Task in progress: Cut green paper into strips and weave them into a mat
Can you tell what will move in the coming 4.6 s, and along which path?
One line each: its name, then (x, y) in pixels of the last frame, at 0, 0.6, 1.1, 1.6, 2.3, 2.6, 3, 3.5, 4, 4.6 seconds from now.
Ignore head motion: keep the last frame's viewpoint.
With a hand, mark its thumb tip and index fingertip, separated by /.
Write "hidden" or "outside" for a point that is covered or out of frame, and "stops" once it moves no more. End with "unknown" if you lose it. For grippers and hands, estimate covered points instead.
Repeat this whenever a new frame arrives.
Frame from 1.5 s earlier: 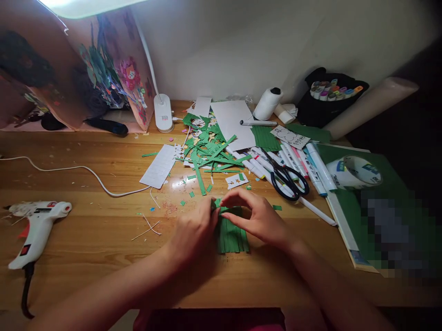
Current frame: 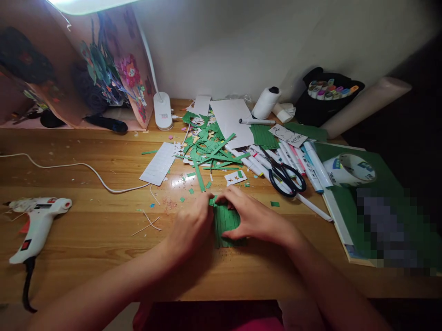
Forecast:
green paper strip: (214, 201) (222, 206) (220, 204) (219, 204) (216, 198) (230, 202) (232, 205) stops
left hand: (207, 206)/(213, 200) (208, 205)/(212, 201) (209, 206)/(212, 202) (209, 205)/(213, 201) (216, 206)/(216, 192) (213, 201)/(212, 188) (212, 203)/(216, 194) (212, 204)/(214, 207) (212, 220)/(220, 211) (214, 227)/(222, 211)
right hand: (225, 233)/(218, 208) (221, 210)/(219, 207) (222, 209)/(225, 206) (221, 211)/(220, 210) (224, 204)/(212, 198) (224, 206)/(214, 192) (227, 208)/(223, 207) stops

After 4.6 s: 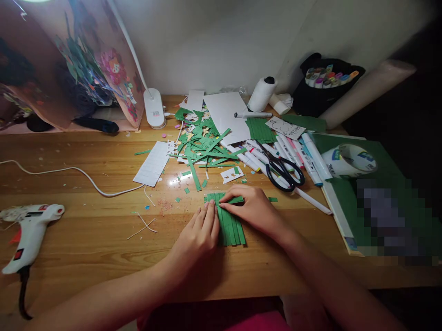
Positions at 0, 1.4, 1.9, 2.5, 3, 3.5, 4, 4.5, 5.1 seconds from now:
green paper strip: (227, 205) (223, 200) (217, 198) (220, 200) (227, 199) stops
left hand: (210, 226)/(218, 209) (214, 201)/(215, 206) (214, 202)/(215, 206) (215, 202)/(213, 207) (217, 205)/(216, 207) (216, 201)/(213, 203) (217, 208)/(221, 211) (229, 204)/(221, 205) (223, 204)/(219, 205)
right hand: (222, 203)/(221, 203) (229, 215)/(215, 198) (228, 223)/(213, 198) (224, 204)/(218, 199) (235, 178)/(225, 182) (232, 204)/(224, 197) (231, 199)/(229, 197) (234, 191)/(228, 179) (235, 213)/(223, 190)

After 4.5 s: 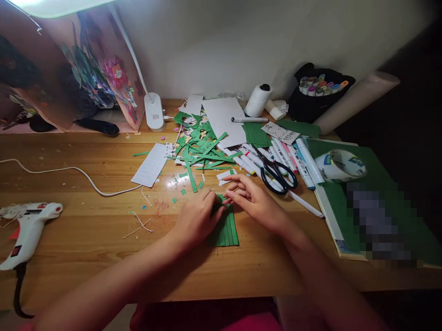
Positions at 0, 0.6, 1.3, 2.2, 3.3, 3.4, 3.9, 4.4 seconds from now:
green woven paper mat: (225, 223) (224, 223) (223, 224) (222, 222) (219, 215) stops
left hand: (223, 205)/(216, 207) (218, 205)/(214, 207) (221, 206)/(216, 206) (220, 202)/(221, 202) (223, 237)/(228, 219) stops
right hand: (228, 193)/(223, 181) (229, 214)/(218, 192) (229, 188)/(228, 180) (232, 204)/(232, 204) (226, 203)/(225, 207) (226, 204)/(225, 208) (226, 203)/(225, 207) (233, 204)/(233, 207)

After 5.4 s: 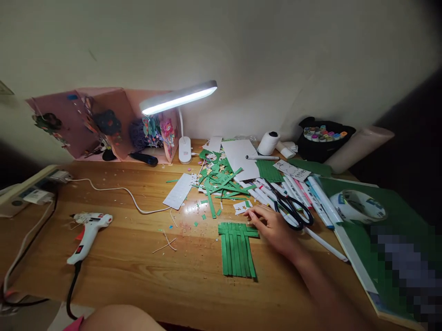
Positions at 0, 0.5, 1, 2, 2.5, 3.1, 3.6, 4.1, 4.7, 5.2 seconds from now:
green paper strip: (211, 205) (211, 205) (210, 202) (208, 195) (232, 237) (245, 237) (244, 239) stops
right hand: (249, 212)/(245, 218) (249, 213)/(244, 220) (251, 212)/(245, 220) (243, 221)/(240, 229) (234, 236)/(234, 235) (241, 231)/(248, 247) (240, 233)/(247, 249) (240, 236)/(245, 250) (235, 235)/(238, 243) (235, 239)/(236, 238)

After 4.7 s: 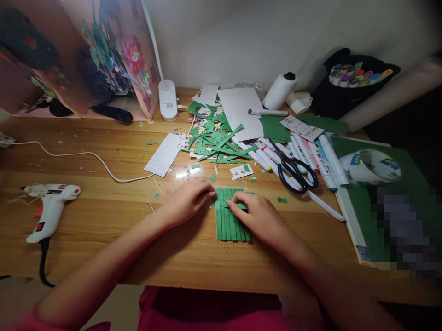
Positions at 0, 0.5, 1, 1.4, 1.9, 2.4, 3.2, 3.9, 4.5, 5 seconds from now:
green paper strip: (235, 205) (235, 205) (234, 205) (234, 205) (237, 202) (219, 192) (219, 194) (242, 206) (237, 205) (237, 205)
left hand: (214, 195)/(214, 198) (213, 196)/(216, 198) (216, 202)/(219, 199) (216, 205)/(218, 203) (223, 209)/(221, 206) (224, 203)/(224, 199) (222, 202)/(220, 205) (223, 204)/(220, 203) (223, 209)/(227, 208) (230, 209)/(227, 206)
right hand: (229, 202)/(232, 210) (230, 206)/(231, 206) (228, 205)/(233, 208) (228, 205)/(233, 207) (229, 206)/(228, 200) (231, 221)/(218, 191) (229, 206)/(228, 195) (240, 191)/(236, 198) (238, 205)/(235, 206) (238, 204)/(240, 204)

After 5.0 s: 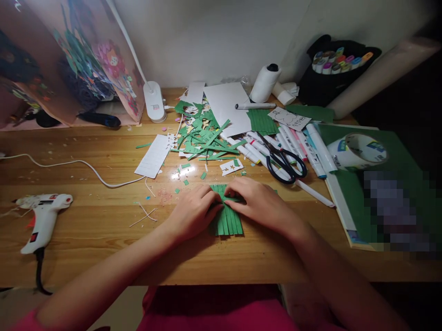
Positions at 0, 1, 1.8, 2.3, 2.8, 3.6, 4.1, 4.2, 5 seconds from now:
green paper strip: (227, 200) (217, 193) (226, 195) (227, 198) (228, 199) (225, 199) (220, 199) (219, 200) (215, 200)
left hand: (221, 205)/(218, 202) (221, 199)/(221, 197) (223, 202)/(220, 200) (222, 200)/(221, 198) (223, 200)/(222, 200) (224, 209)/(222, 212) (225, 228)/(227, 211) (225, 228)/(227, 211) (226, 232)/(227, 215)
right hand: (228, 200)/(229, 199) (230, 207)/(214, 189) (229, 182)/(224, 180) (235, 199)/(230, 197) (236, 199)/(234, 199) (234, 200)/(229, 203) (223, 201)/(223, 201) (223, 201)/(223, 201) (214, 201)/(213, 202)

